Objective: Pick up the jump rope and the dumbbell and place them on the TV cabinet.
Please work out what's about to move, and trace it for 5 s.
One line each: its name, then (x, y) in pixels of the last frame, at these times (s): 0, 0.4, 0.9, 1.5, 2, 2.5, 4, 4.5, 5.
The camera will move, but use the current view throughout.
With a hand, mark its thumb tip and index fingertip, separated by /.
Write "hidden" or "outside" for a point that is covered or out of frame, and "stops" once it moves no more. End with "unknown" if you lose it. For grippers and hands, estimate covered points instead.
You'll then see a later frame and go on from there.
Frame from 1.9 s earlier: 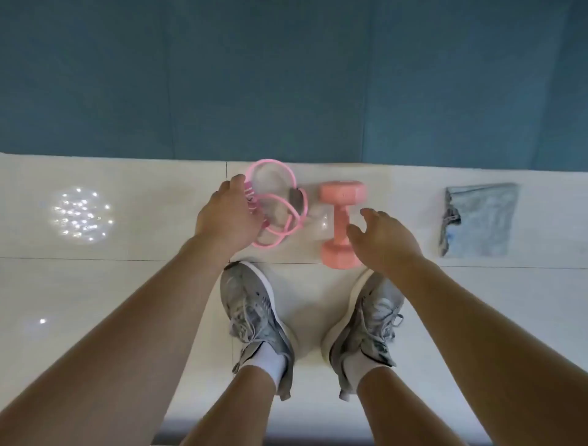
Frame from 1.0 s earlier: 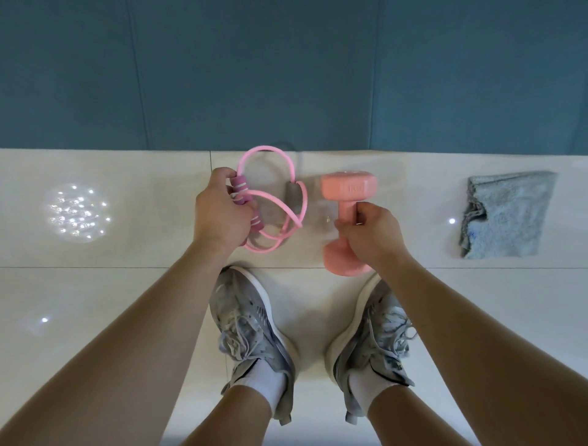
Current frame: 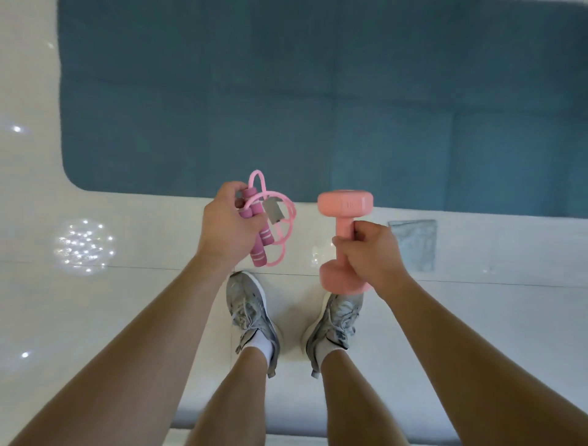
pink jump rope: (265, 221) (275, 188) hidden hidden hidden hidden hidden hidden hidden
salmon pink dumbbell: (345, 240) (421, 228) hidden hidden hidden hidden hidden hidden hidden
left hand: (261, 211)/(252, 190) (284, 177)/(256, 130) unknown
right hand: (338, 238)/(342, 243) (409, 221)/(415, 231) unknown

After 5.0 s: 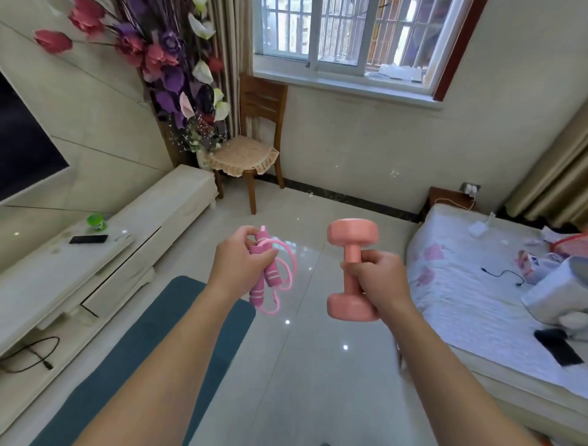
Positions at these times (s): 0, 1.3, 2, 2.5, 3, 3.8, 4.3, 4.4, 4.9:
pink jump rope: (269, 270) (271, 127) (234, 101) (201, 94) (176, 91) (164, 129) (177, 165) (179, 168) (181, 178)
salmon pink dumbbell: (352, 269) (310, 112) (261, 88) (225, 81) (196, 80) (179, 125) (188, 160) (188, 162) (189, 166)
left hand: (275, 248)/(264, 232) (268, 124)/(262, 118) (229, 103)/(222, 98) (196, 99)/(190, 93) (171, 96)/(165, 93) (162, 132)/(156, 129) (175, 166)/(171, 165) (176, 169)/(173, 167) (175, 180)/(173, 180)
right hand: (346, 265)/(346, 269) (306, 127)/(306, 127) (259, 106)/(260, 105) (225, 98)/(224, 98) (197, 98)/(199, 99) (181, 137)/(183, 138) (189, 168)/(191, 168) (191, 169)/(192, 170) (190, 173)/(191, 173)

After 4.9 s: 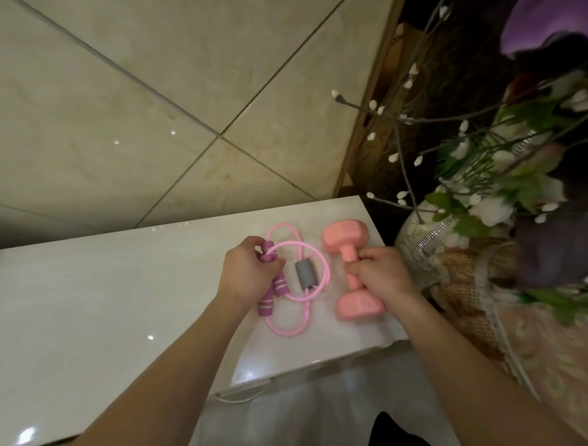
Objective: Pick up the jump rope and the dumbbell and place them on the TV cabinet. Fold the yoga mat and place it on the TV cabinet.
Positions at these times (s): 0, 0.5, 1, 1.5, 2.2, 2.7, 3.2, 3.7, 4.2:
left hand: (278, 258)/(271, 250) (277, 260)/(272, 257) (282, 262)/(262, 243) (282, 252)/(250, 219) (131, 32)/(132, 39) unknown
right hand: (345, 266)/(348, 272) (344, 265)/(346, 268) (341, 265)/(345, 270) (339, 253)/(352, 235) (328, 82)/(356, 78) unknown

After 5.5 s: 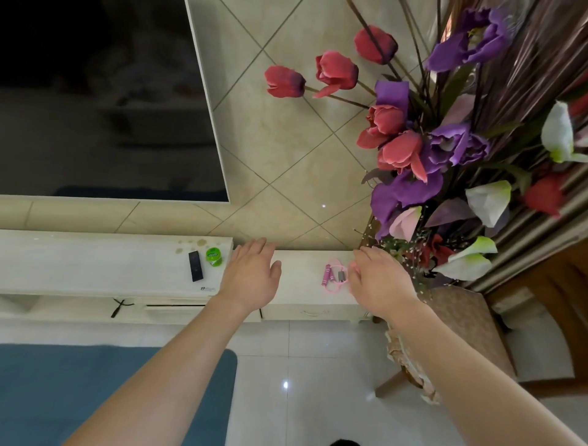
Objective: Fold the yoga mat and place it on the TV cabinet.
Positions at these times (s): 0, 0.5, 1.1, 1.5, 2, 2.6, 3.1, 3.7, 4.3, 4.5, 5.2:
left hand: (276, 261)/(273, 244) (276, 287)/(266, 267) (177, 412)/(161, 379) outside outside unknown
right hand: (353, 265)/(357, 258) (358, 276)/(358, 265) (284, 347)/(280, 318) outside outside outside outside outside outside outside outside

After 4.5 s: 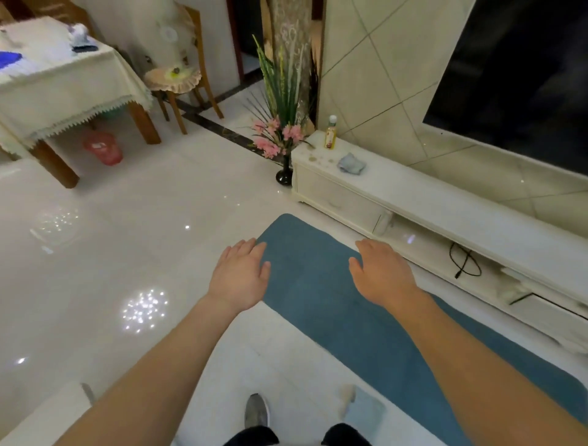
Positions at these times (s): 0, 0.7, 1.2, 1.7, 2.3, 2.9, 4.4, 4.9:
blue and green yoga mat: (372, 326) (372, 326) (372, 326) (372, 326) (372, 326) (372, 326) (354, 303) (358, 295)
left hand: (264, 260)/(260, 242) (314, 216)/(316, 203) (333, 239)/(334, 227) (329, 290)/(332, 274) (319, 330)/(326, 312) (313, 341)/(323, 318) (328, 311)/(327, 312) (343, 286)/(342, 288)
right hand: (354, 255)/(358, 246) (384, 237)/(394, 232) (382, 259)/(391, 255) (354, 300)/(369, 292) (338, 340)/(349, 330) (331, 347)/(347, 334) (347, 331)/(347, 333) (364, 304)/(364, 306)

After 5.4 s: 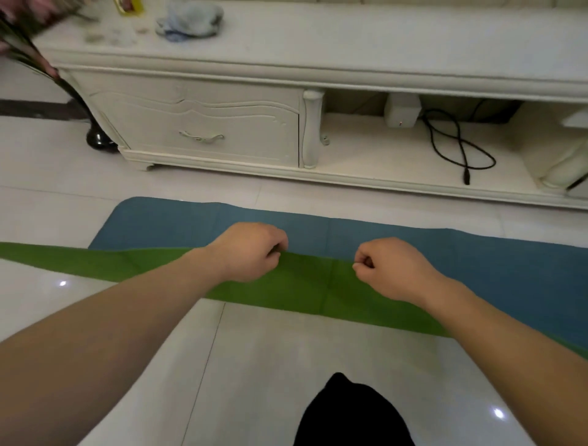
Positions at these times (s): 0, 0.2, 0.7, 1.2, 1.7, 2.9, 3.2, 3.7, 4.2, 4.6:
blue and green yoga mat: (331, 265) (329, 260) (329, 244) (327, 258) (326, 266) (325, 252) stops
left hand: (278, 252)/(280, 253) (278, 237)/(281, 238) (294, 202)/(296, 204) (299, 212)/(306, 198) (313, 265)/(317, 237) (309, 259)/(310, 232) (296, 233)/(292, 213) (297, 158)/(300, 141) (271, 70)/(276, 62) (218, 48)/(239, 51)
right hand: (355, 262)/(357, 271) (354, 246)/(356, 254) (353, 206)/(355, 213) (344, 208)/(343, 202) (334, 263)/(338, 235) (334, 260)/(339, 239) (337, 241)/(341, 225) (379, 165)/(382, 162) (379, 70)/(385, 86) (315, 62)/(335, 87)

